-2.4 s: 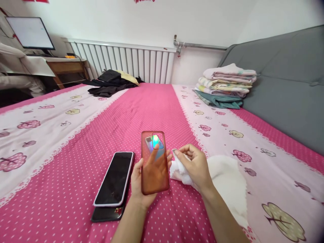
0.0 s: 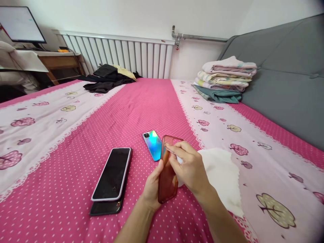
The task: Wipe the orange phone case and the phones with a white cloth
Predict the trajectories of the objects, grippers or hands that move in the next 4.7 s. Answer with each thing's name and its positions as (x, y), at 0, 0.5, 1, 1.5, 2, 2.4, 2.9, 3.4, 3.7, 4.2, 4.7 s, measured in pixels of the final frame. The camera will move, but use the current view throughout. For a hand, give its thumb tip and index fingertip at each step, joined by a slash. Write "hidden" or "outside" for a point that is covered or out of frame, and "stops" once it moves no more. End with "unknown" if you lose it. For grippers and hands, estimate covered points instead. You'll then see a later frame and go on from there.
translucent orange phone case: (169, 169) (159, 162) (167, 167) (172, 174) (173, 172) (176, 169) (173, 170) (167, 167) (170, 169) (177, 171) (175, 171)
left hand: (165, 159)/(177, 156) (150, 154)/(163, 145) (161, 156)/(173, 150) (175, 168)/(181, 156) (180, 174)/(183, 154) (181, 177)/(184, 155) (178, 173)/(181, 155) (167, 164)/(169, 149) (174, 170)/(175, 152) (183, 175)/(183, 155) (179, 173)/(180, 153)
right hand: (175, 152)/(165, 144) (166, 171)/(154, 168) (183, 146)/(175, 138) (183, 144)/(182, 144) (185, 144)/(188, 145) (186, 141)/(190, 146) (181, 145)/(187, 151) (179, 141)/(181, 146) (181, 140)/(183, 144) (183, 142)/(182, 147) (180, 144)/(181, 144)

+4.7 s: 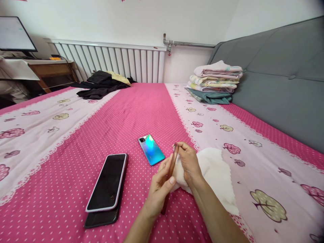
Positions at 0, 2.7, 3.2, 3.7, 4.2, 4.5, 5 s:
translucent orange phone case: (170, 175) (162, 200) (152, 188) (143, 178) (135, 170) (127, 166) (137, 175)
white cloth: (213, 177) hidden (205, 181) stops
left hand: (174, 176)/(174, 157) (171, 191)/(159, 155) unknown

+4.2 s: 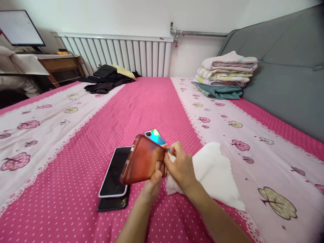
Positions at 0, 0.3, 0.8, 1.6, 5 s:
translucent orange phone case: (143, 161) (136, 157) (146, 165) (151, 162) hidden
white cloth: (212, 174) (210, 174) (211, 174) (206, 170) (211, 178)
left hand: (156, 170)/(165, 148) (154, 163)/(159, 144) (166, 172)/(162, 145) (165, 165)/(164, 149) unknown
right hand: (168, 153)/(171, 154) (170, 148)/(172, 147) (166, 156)/(166, 157) (165, 152)/(164, 158) (159, 157)/(168, 160)

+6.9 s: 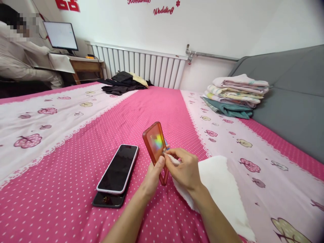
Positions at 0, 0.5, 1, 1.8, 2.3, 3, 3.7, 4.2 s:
translucent orange phone case: (156, 150) (168, 149) (176, 153) (180, 157) (172, 154) (162, 150) (156, 150) (157, 153)
white cloth: (218, 192) (218, 192) (219, 192) (221, 190) (218, 188) (214, 187) (211, 185) hidden
left hand: (161, 155)/(170, 149) (174, 163)/(175, 151) (183, 166)/(184, 152) (183, 171)/(182, 157) unknown
right hand: (168, 156)/(164, 155) (171, 153)/(171, 153) (181, 147)/(182, 148) (187, 143)/(190, 150) (176, 150)/(180, 156) (163, 162)/(169, 165) (179, 147)/(178, 146) unknown

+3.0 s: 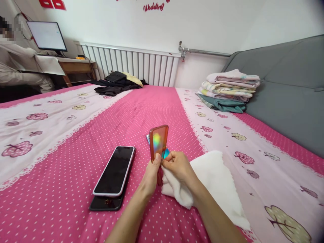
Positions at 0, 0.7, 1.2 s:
translucent orange phone case: (158, 150) (151, 151) (153, 153)
left hand: (158, 153)/(167, 149) (149, 149)/(167, 145) (144, 146)/(171, 148)
right hand: (160, 161)/(166, 164) (174, 146)/(174, 145) unknown

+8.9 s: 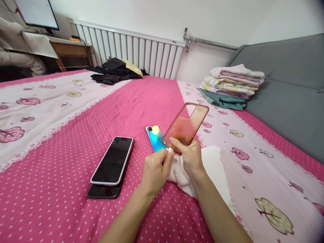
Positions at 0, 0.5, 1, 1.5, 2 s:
translucent orange phone case: (186, 127) (177, 127) (143, 128) (151, 125) (142, 126)
white cloth: (204, 170) (205, 171) (201, 176) (201, 175) (193, 167)
left hand: (172, 153)/(167, 167) (167, 148)/(158, 137) (149, 141)/(152, 135) (159, 144)/(160, 140) (148, 141)/(153, 132)
right hand: (170, 138)/(172, 139) (168, 139)/(167, 143) (151, 163)/(143, 145) (157, 159)/(152, 151) (198, 139)/(192, 133)

